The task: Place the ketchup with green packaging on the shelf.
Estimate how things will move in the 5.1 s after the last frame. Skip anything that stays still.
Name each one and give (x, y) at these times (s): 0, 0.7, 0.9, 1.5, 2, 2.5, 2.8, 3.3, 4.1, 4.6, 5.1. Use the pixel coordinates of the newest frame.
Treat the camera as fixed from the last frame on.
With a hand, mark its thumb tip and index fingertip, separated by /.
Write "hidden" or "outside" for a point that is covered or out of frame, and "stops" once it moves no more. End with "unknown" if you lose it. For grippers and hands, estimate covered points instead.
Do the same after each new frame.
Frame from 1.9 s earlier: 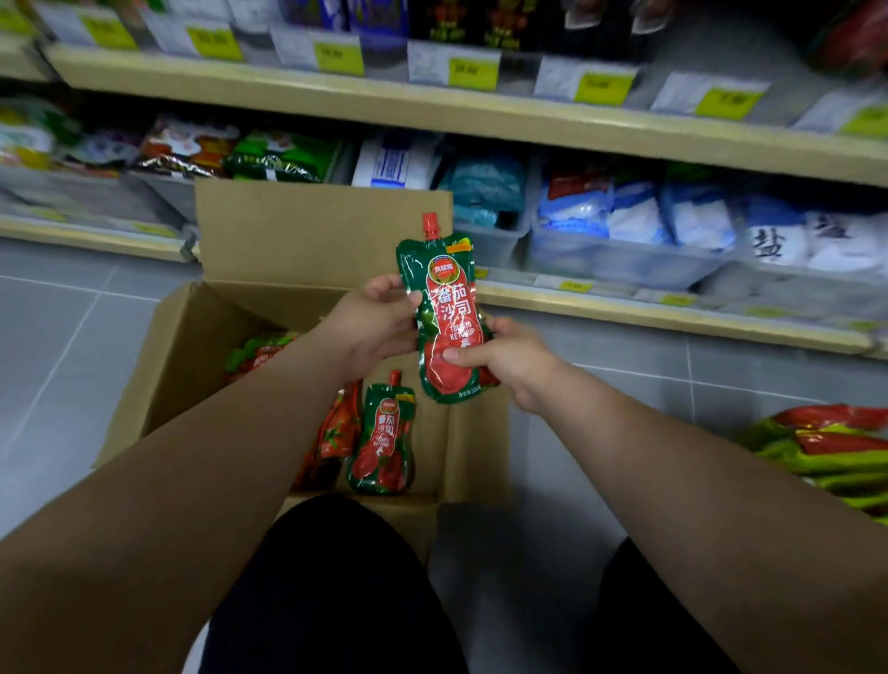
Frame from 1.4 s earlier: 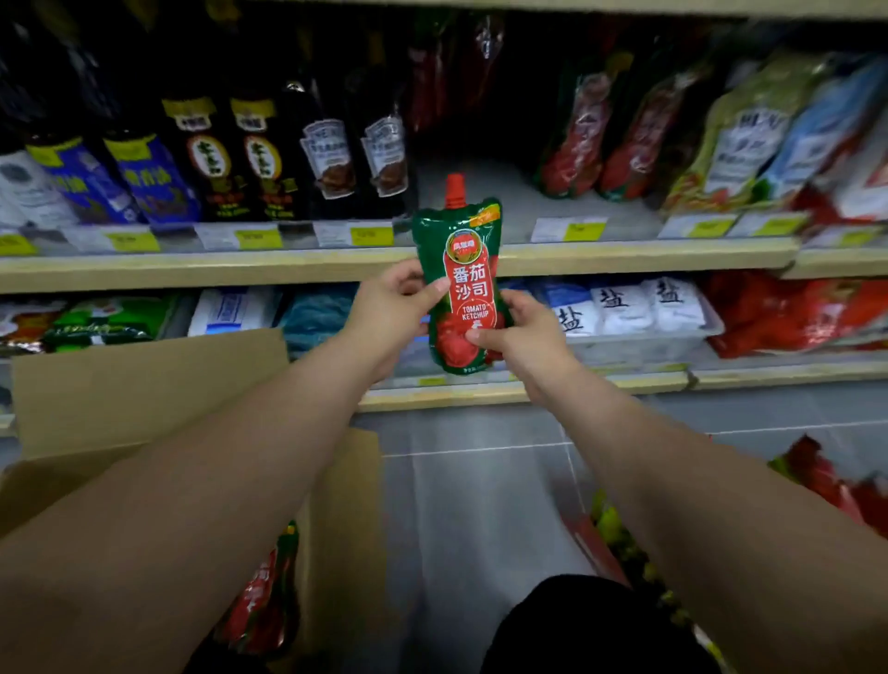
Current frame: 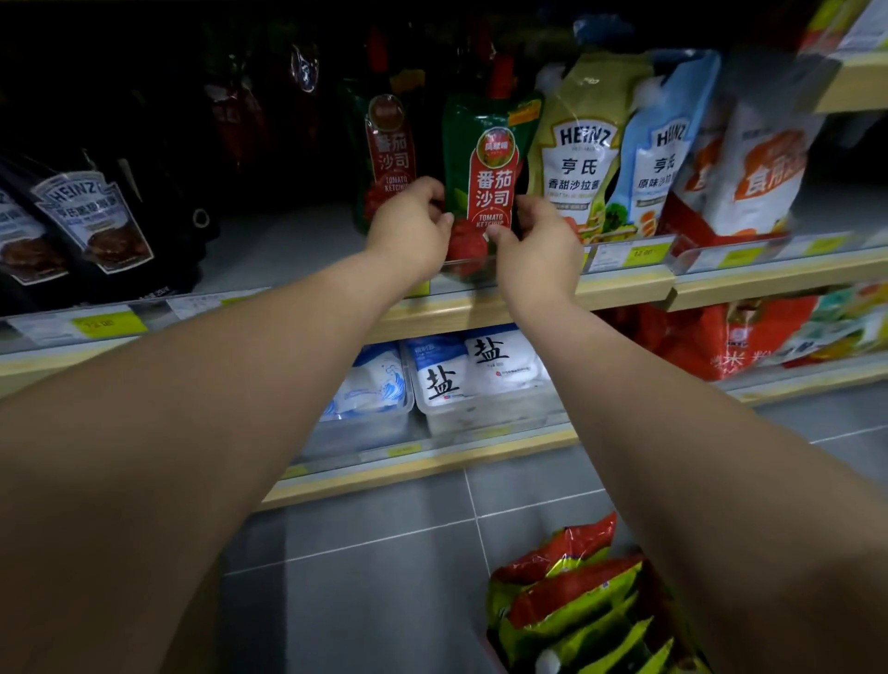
green ketchup pouch with red cap: (488, 177) (509, 186) stops
green ketchup pouch with red cap: outside outside outside outside outside outside outside outside (307, 205) (370, 182) (403, 178)
left hand: (449, 212)/(447, 194) (312, 403)/(324, 361) (168, 504)/(181, 463) outside outside outside outside outside (285, 240)/(264, 203) (363, 211)/(338, 206) (387, 218)/(359, 185)
right hand: (490, 219)/(513, 197) (328, 407)/(347, 380) (212, 508)/(234, 466) outside outside outside outside outside (325, 258)/(365, 214) (392, 234)/(423, 215) (407, 261)/(426, 225)

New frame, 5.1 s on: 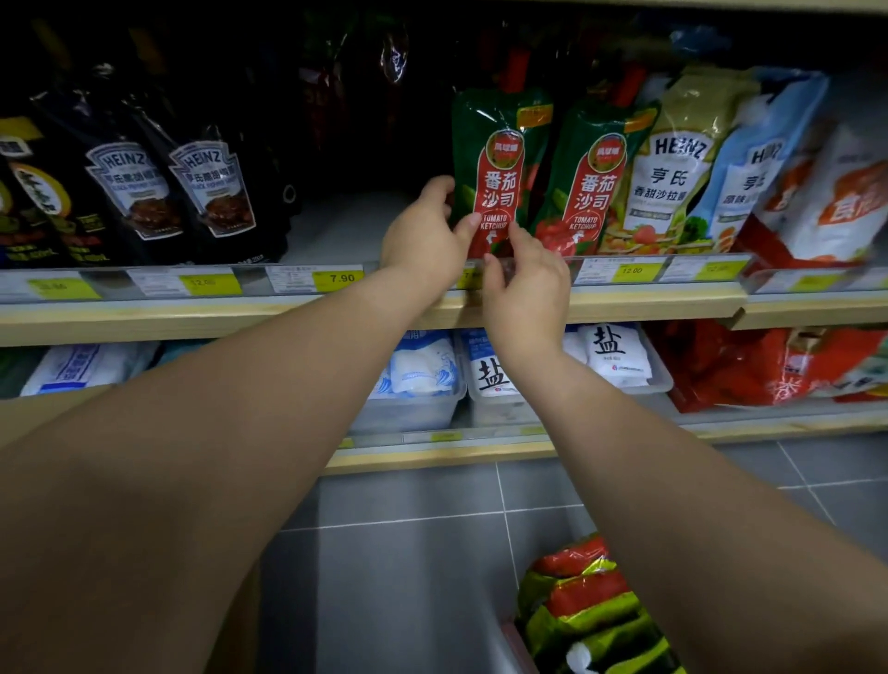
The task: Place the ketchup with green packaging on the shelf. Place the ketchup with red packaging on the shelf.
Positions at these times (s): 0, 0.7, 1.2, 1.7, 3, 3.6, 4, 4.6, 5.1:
red ketchup pouch with green top: outside outside outside outside outside (221, 273) (323, 171) (337, 165) (330, 163)
left hand: (477, 210)/(451, 176) (160, 480)/(163, 457) outside outside outside (166, 365)/(144, 305) (291, 234)/(263, 183) (321, 231)/(295, 194) (314, 248)/(318, 228)
right hand: (493, 252)/(513, 219) (208, 478)/(221, 444) outside outside outside (213, 378)/(234, 309) (330, 224)/(356, 187) (354, 230)/(367, 187) (351, 248)/(355, 226)

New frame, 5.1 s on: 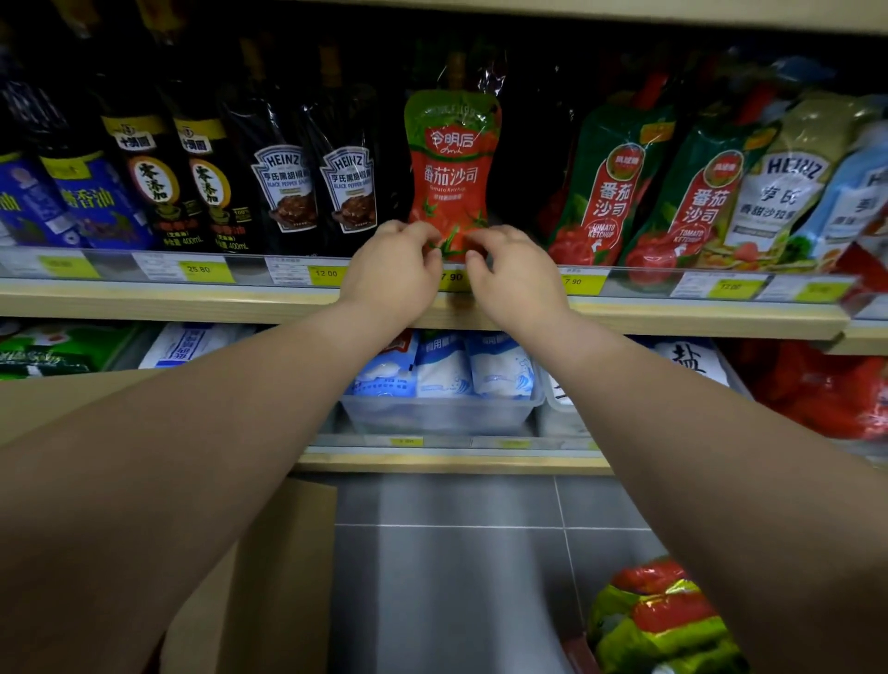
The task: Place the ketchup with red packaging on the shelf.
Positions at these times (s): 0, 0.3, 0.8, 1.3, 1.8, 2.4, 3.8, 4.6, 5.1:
red ketchup pouch with green top: (451, 171) (441, 165) (432, 154) stops
red ketchup pouch with green top: outside outside outside outside outside outside (243, 379) (496, 162) (502, 175)
left hand: (436, 246)/(436, 229) (429, 244)/(431, 230) (423, 232)/(424, 212) (328, 333)/(333, 316) (50, 576)/(61, 557) outside (183, 473)/(186, 387) (455, 243)/(445, 155) (469, 248)/(455, 189)
right hand: (469, 248)/(469, 229) (453, 244)/(460, 222) (450, 237)/(458, 217) (373, 359)/(378, 336) (101, 583)/(107, 550) outside (255, 462)/(281, 410) (508, 219)/(520, 192) (515, 242)/(525, 218)

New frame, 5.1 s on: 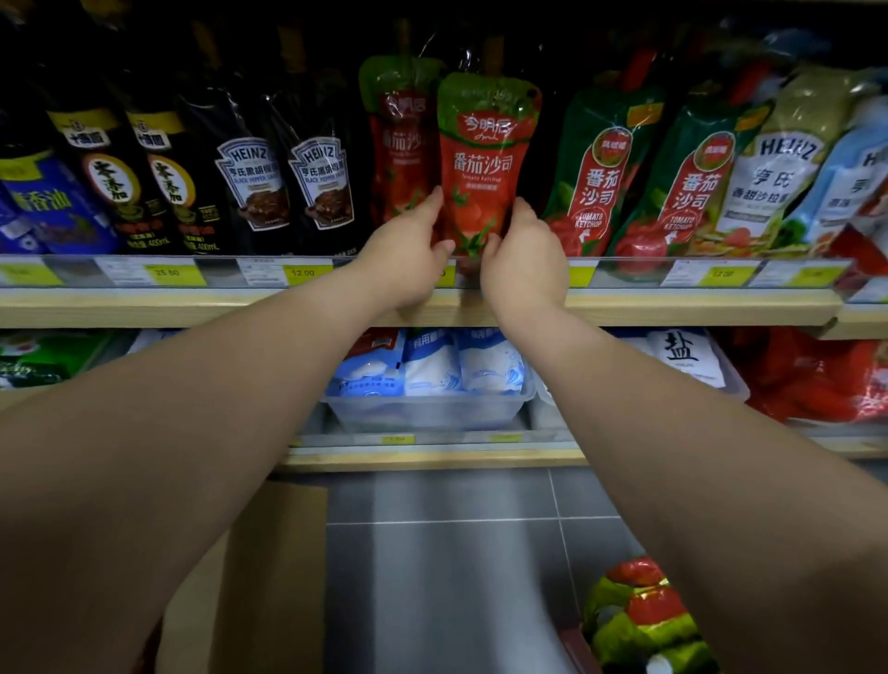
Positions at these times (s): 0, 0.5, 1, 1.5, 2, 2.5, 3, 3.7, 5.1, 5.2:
red ketchup pouch with green top: (483, 164) (484, 158) (486, 150) (489, 142) (491, 148) stops
red ketchup pouch with green top: outside outside outside outside outside outside (88, 670) outside (160, 442) (195, 395)
left hand: (452, 242)/(435, 180) (446, 245)/(455, 211) (448, 229)/(458, 207) (453, 224)/(461, 206) (294, 367)/(309, 346) (44, 607)/(60, 582) (63, 673)/(71, 667) (84, 666)/(95, 669) (157, 505)/(151, 450) (197, 469)/(180, 403)
right hand: (500, 234)/(510, 209) (476, 265)/(492, 219) (481, 289)/(496, 202) (470, 268)/(485, 210) (324, 397)/(327, 371) (82, 606)/(96, 572) outside outside (229, 477)/(201, 485) (268, 433)/(242, 438)

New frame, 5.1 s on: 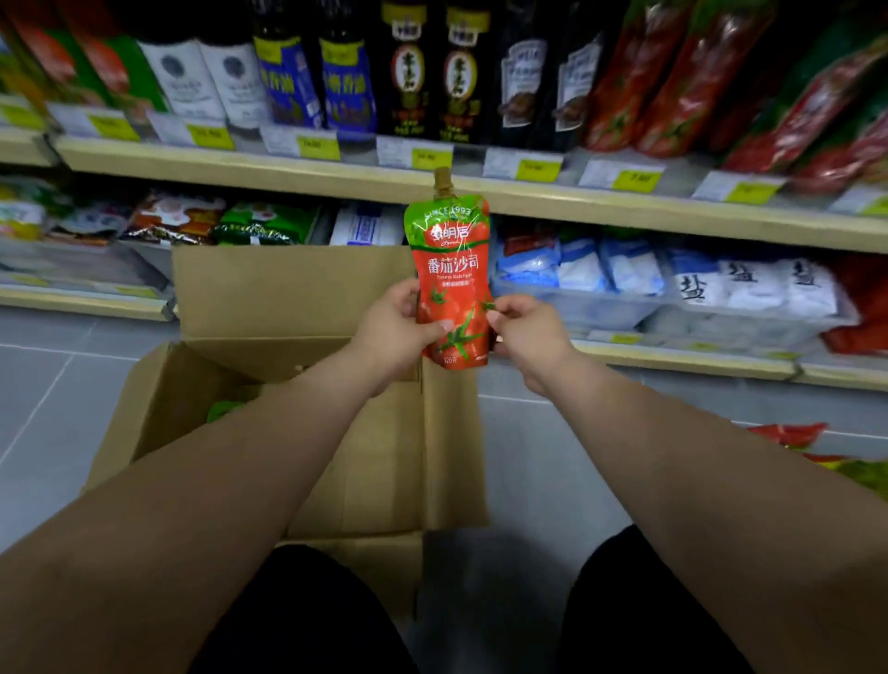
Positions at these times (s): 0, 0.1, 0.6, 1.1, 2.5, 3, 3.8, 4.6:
red ketchup pouch with green top: (452, 282) (486, 249) (688, 89) (664, 80) (647, 60) (645, 54) (638, 62) (638, 62)
left hand: (454, 324)/(436, 290) (489, 301)/(468, 255) (661, 130)/(648, 80) (647, 119)/(634, 88) (619, 131)/(607, 131) (618, 128)/(604, 121) (457, 298)/(460, 277) (255, 460)/(251, 445)
right hand: (489, 316)/(485, 314) (525, 286)/(517, 284) (706, 129)/(703, 111) (681, 113)/(678, 98) (642, 144)/(638, 118) (638, 142)/(634, 115) (486, 304)/(483, 289) (288, 467)/(302, 454)

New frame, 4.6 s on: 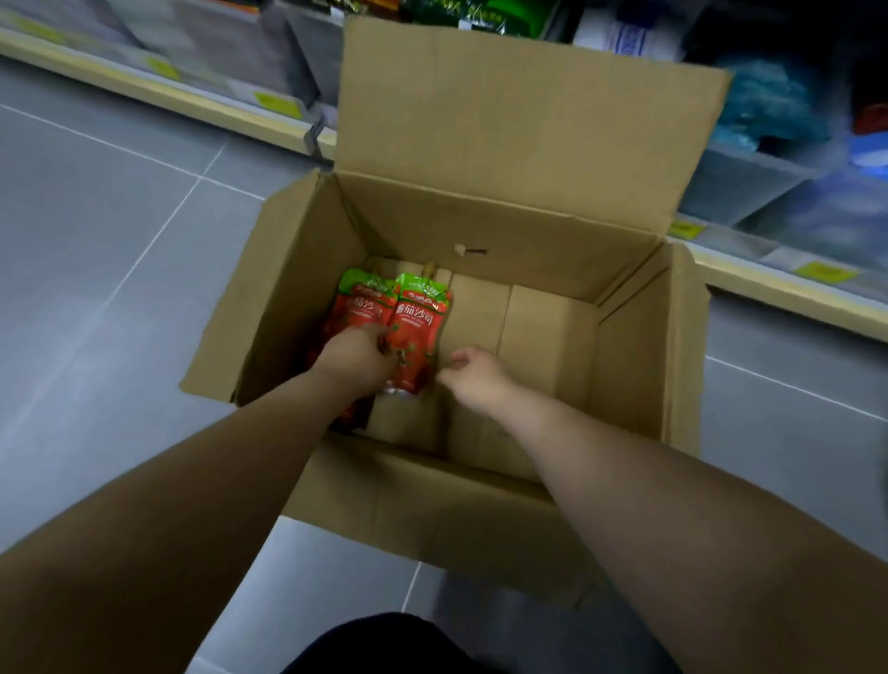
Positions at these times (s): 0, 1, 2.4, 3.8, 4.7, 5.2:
red ketchup pouch with green top: (413, 333) (455, 355) outside outside outside outside
left hand: (398, 353)/(391, 332) (450, 364)/(429, 358) outside outside outside outside
right hand: (434, 373)/(446, 360) (473, 370)/(475, 372) outside outside outside outside

